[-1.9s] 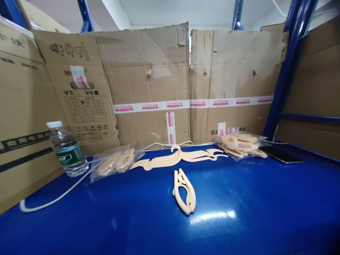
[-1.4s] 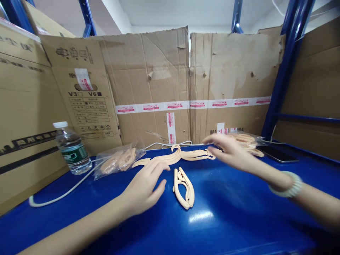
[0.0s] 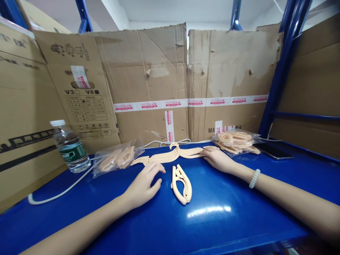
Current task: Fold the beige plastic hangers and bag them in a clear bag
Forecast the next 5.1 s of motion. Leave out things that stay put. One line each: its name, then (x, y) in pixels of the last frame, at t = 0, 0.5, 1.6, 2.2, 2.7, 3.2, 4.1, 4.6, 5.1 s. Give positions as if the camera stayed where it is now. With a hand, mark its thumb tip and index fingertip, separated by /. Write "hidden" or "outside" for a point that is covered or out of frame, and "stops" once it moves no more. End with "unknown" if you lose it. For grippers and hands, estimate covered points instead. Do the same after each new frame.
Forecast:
beige folding plastic hanger: (176, 152) (176, 152) (176, 152) (180, 153) (185, 151) (191, 147) (181, 155) (180, 152) (177, 151)
left hand: (159, 179)/(166, 175) (159, 179)/(165, 176) (158, 179)/(164, 174) (159, 176)/(164, 171) (160, 177)/(160, 170) (161, 176)/(157, 163) (158, 167)/(159, 170) stops
right hand: (205, 156)/(199, 156) (204, 154)/(201, 155) (205, 155)/(201, 156) (205, 156)/(204, 158) (213, 154)/(213, 154) (218, 155)/(216, 153) (212, 157)/(209, 158) (211, 154)/(206, 154) (211, 153)/(201, 150)

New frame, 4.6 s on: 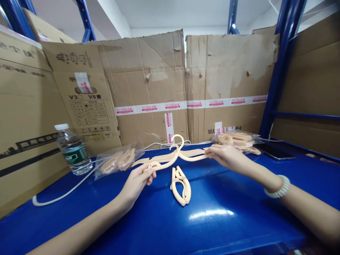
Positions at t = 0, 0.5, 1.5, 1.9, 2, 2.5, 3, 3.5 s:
beige folding plastic hanger: (178, 154) (175, 152) (182, 186) (177, 183) (178, 182) (179, 178) (180, 177) (179, 173)
left hand: (158, 168)/(157, 170) (159, 169)/(158, 170) (166, 178)/(165, 170) (165, 174)/(158, 163) (164, 173)/(156, 165) (170, 185)/(170, 171) (172, 191)/(174, 169) (168, 183)/(171, 164)
right hand: (210, 155)/(206, 156) (210, 154)/(200, 151) (194, 168)/(198, 164) (190, 183)/(180, 176) (190, 183)/(179, 173) (191, 181)/(181, 172) (192, 182)/(180, 174) (193, 174)/(182, 171)

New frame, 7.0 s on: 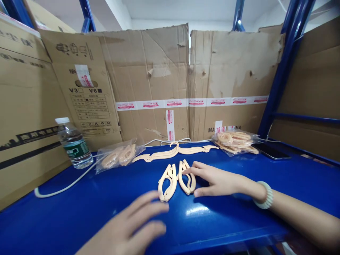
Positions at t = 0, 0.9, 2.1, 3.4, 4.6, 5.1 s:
beige folding plastic hanger: (176, 151) (176, 151) (176, 151) (185, 135) (177, 159) (176, 158)
left hand: (146, 238)/(166, 237) (168, 187)/(172, 180) (159, 168)/(153, 172) (160, 171)/(144, 185) (160, 174)/(160, 169) (161, 174)/(162, 170)
right hand: (194, 197)/(183, 174) (194, 184)/(186, 171) (198, 159)/(195, 150) (208, 147)/(206, 145) (216, 162)/(205, 158) (206, 165)/(198, 154)

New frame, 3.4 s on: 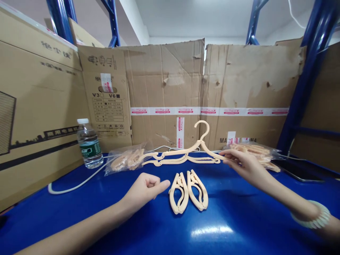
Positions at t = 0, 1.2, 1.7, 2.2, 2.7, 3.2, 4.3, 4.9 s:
beige folding plastic hanger: (200, 144) (189, 168) (188, 167) (194, 202) (194, 208) (194, 202) (196, 195) (199, 203)
left hand: (172, 180)/(153, 194) (171, 183)/(171, 179) (172, 184)/(173, 179) (178, 187)/(173, 178) (180, 193)/(167, 180) (185, 203)/(189, 192) (183, 222)/(191, 186) (176, 227)/(194, 190)
right hand: (224, 159)/(221, 157) (233, 177)/(219, 172) (221, 179)/(212, 165) (218, 176)/(217, 165) (209, 208)/(194, 202) (212, 221)/(192, 196) (216, 211)/(199, 197) (217, 209)/(199, 197)

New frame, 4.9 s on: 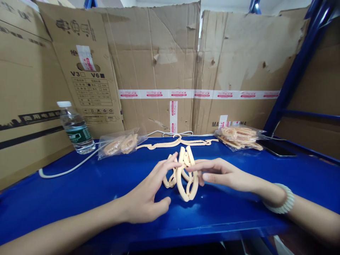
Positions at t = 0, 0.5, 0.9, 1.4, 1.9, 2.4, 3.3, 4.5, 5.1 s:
beige folding plastic hanger: (188, 168) (188, 168) (188, 168) (188, 168) (186, 162) (185, 157) stops
beige folding plastic hanger: (169, 174) (172, 170) (170, 168) (170, 167) (171, 159) stops
beige folding plastic hanger: (187, 176) (206, 166) (204, 165) (205, 166) (202, 161) (200, 156) stops
left hand: (166, 197)/(183, 166) (164, 194)/(183, 181) (165, 195)/(179, 185) (172, 204)/(179, 176) (176, 188)/(178, 165) (160, 153)/(151, 157) (164, 162)/(160, 161) (168, 171)/(172, 161) (162, 156)/(163, 150)
right hand: (202, 179)/(187, 171) (206, 163)/(203, 162) (207, 179)/(199, 164) (202, 199)/(187, 165) unknown

